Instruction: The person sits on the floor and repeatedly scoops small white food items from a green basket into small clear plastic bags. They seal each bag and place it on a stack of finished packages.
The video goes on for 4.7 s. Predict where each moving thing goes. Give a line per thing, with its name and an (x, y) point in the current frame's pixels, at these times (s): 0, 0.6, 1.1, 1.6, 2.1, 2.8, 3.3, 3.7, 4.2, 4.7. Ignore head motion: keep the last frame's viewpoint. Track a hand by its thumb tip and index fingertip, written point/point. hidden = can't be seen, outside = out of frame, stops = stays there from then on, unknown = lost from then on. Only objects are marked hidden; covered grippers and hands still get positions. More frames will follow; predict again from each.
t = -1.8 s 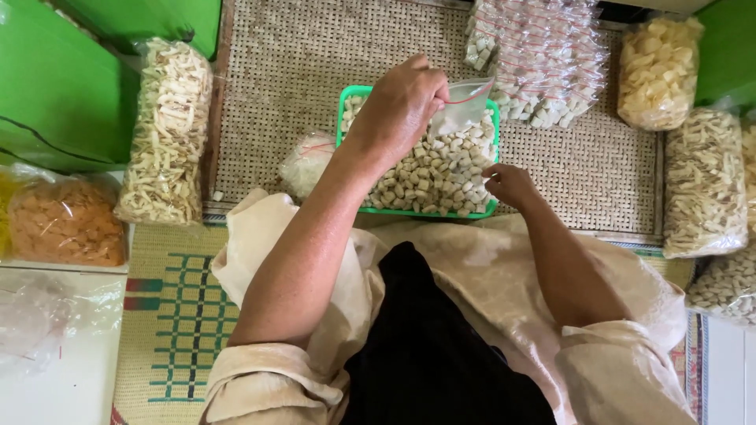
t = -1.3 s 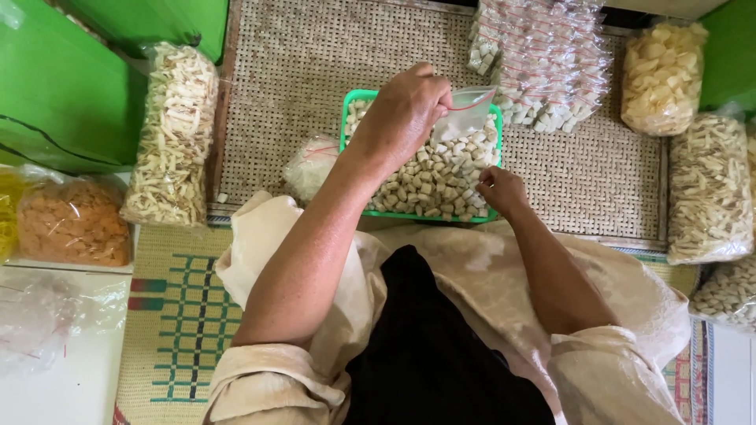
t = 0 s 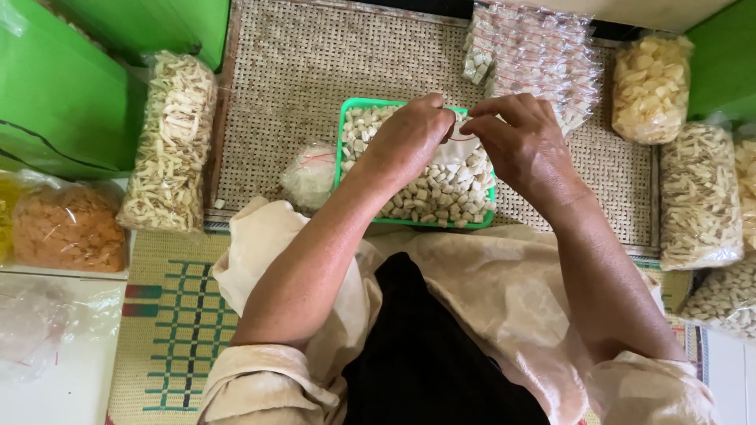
small clear zip bag with red strip: (458, 142) (458, 132) (459, 136) (455, 132) (449, 131) (456, 130) stops
small white food pieces: hidden hidden hidden hidden (470, 174) (490, 105) hidden hidden hidden hidden
left hand: (440, 139)/(440, 142) (441, 122)/(440, 126) (441, 126)/(441, 126) (435, 125)/(435, 127) (430, 124)/(431, 127) (440, 127)/(437, 133) (435, 125)/(441, 125) (445, 115)/(440, 121) stops
right hand: (476, 128)/(472, 132) (482, 143)/(480, 124) (499, 202)/(495, 199) (490, 179)/(487, 169) (468, 181)/(469, 171) (501, 104)/(509, 97) (475, 102)/(468, 96) (473, 144)/(472, 126) (462, 136)/(461, 120) (463, 135)/(457, 127)

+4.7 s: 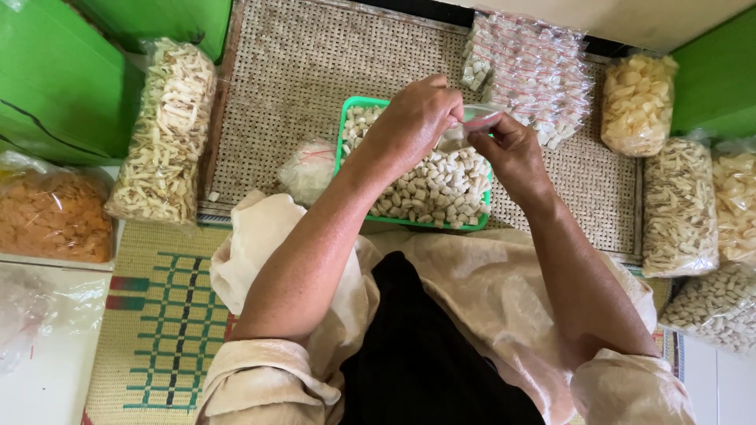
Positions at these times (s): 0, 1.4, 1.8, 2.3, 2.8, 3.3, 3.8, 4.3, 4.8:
small clear zip bag with red strip: (464, 129) (448, 93) (443, 89) (443, 88) (447, 93) (449, 125) (454, 136) (455, 135) (454, 123)
small white food pieces: hidden hidden hidden hidden (443, 150) (491, 105) (461, 118) hidden hidden
left hand: (453, 120)/(451, 123) (429, 89)/(428, 91) (425, 92)/(423, 89) (420, 96)/(426, 87) (424, 95)/(427, 96) (432, 119)/(429, 128) (431, 134)/(438, 130) (433, 137)/(443, 130) (436, 125)/(426, 131)
right hand: (469, 135)/(464, 127) (443, 125)/(446, 124) (426, 125)/(429, 117) (420, 133)/(421, 115) (436, 158)/(432, 146) (493, 113)/(489, 91) (471, 119)/(465, 114) (475, 117)/(462, 109) (449, 147)/(449, 111)

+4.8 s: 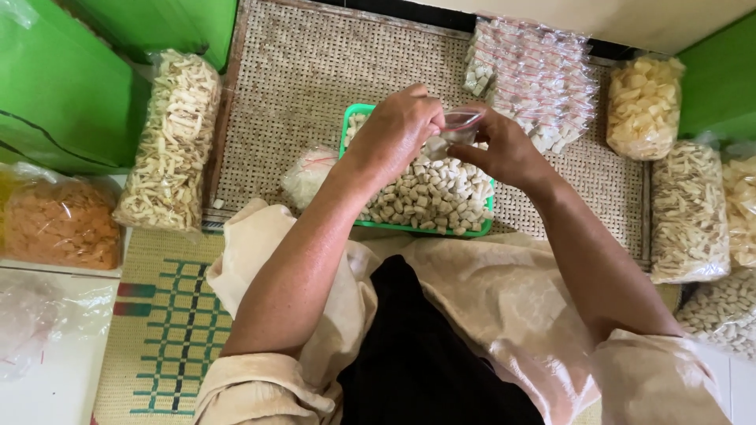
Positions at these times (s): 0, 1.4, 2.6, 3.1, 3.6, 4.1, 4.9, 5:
small clear zip bag with red strip: (452, 132) (429, 97) (419, 94) (419, 94) (423, 102) (429, 120) (438, 134) (442, 121)
small white food pieces: hidden hidden hidden hidden (427, 161) (474, 83) (442, 112) hidden
left hand: (434, 134)/(424, 140) (410, 98)/(409, 95) (394, 103)/(401, 95) (400, 100)/(400, 93) (404, 96)/(406, 96) (410, 116)/(412, 126) (423, 120)/(423, 125) (424, 120)/(418, 121)
right hand: (448, 156)/(448, 119) (457, 118)/(457, 122) (421, 135)/(426, 128) (428, 129)/(433, 129) (429, 167)/(422, 159) (482, 94)/(475, 73) (450, 114)/(444, 109) (466, 110)/(459, 95)

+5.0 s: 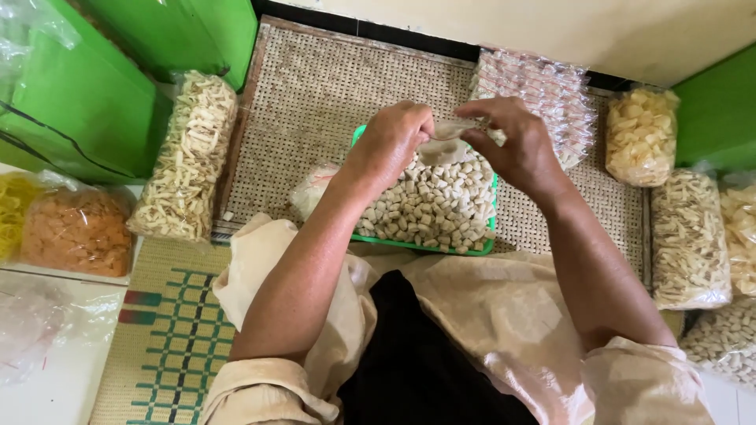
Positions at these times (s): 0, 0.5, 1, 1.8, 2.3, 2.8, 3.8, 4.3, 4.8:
small clear zip bag with red strip: (444, 143) (443, 144) (449, 145) (442, 156) (449, 152) (451, 158) (447, 127) (441, 123) (439, 123)
left hand: (427, 141)/(422, 143) (429, 140)/(424, 140) (433, 137)/(429, 137) (439, 147)/(432, 147) (438, 147)/(431, 147) (438, 144)/(432, 146) (421, 122)/(422, 129) (418, 118)/(421, 120) (416, 113)/(417, 118)
right hand: (467, 134)/(460, 120) (455, 145)/(452, 120) (454, 149)/(467, 94) (449, 151)/(453, 137) (453, 146)/(451, 137) (452, 145)/(443, 133) (468, 149)/(466, 136) (457, 166)/(456, 158) (453, 160)/(454, 157)

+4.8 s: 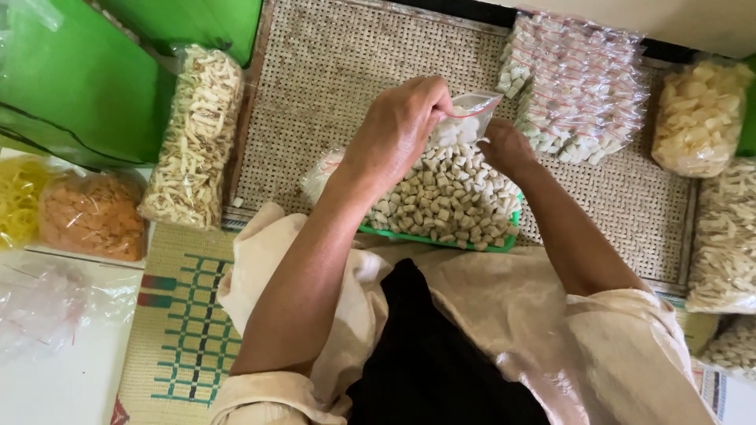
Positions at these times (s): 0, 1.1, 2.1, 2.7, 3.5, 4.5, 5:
small clear zip bag with red strip: (464, 120) (461, 129) (473, 146) (472, 158) (468, 158) (547, 73) (542, 93)
left hand: (438, 108)/(439, 115) (435, 117)/(439, 125) (451, 137)/(451, 144) (452, 143)/(459, 143) (459, 142)/(460, 139) (434, 103)/(433, 54) (336, 113)/(301, 65)
right hand: (477, 144)/(479, 140) (473, 166)/(470, 158) (504, 129)/(501, 115) (493, 134)/(490, 142) (482, 145)/(480, 131) (575, 67)/(575, 60) (539, 73)/(538, 76)

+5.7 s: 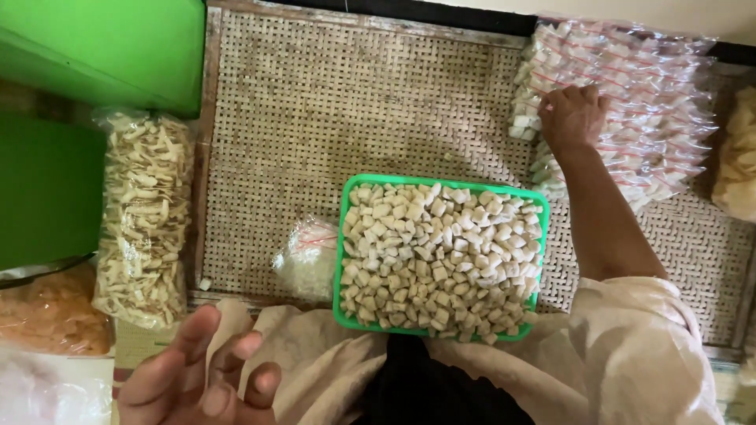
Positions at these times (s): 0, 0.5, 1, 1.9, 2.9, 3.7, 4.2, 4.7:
small clear zip bag with red strip: hidden hidden hidden hidden (321, 242) (319, 235) (478, 388) (498, 384)
left hand: (175, 357)/(209, 315) outside/(119, 387) outside (321, 254)/(318, 228) (334, 246)/(342, 244) (320, 232)/(317, 237) (505, 411)/(477, 363) outside/(507, 377)
right hand: (542, 108)/(549, 103) (558, 113)/(552, 104) (581, 169)/(570, 170) outside/(754, 418) (733, 424)/(723, 415) outside/(700, 412) outside/(604, 374) (551, 374)/(555, 355)

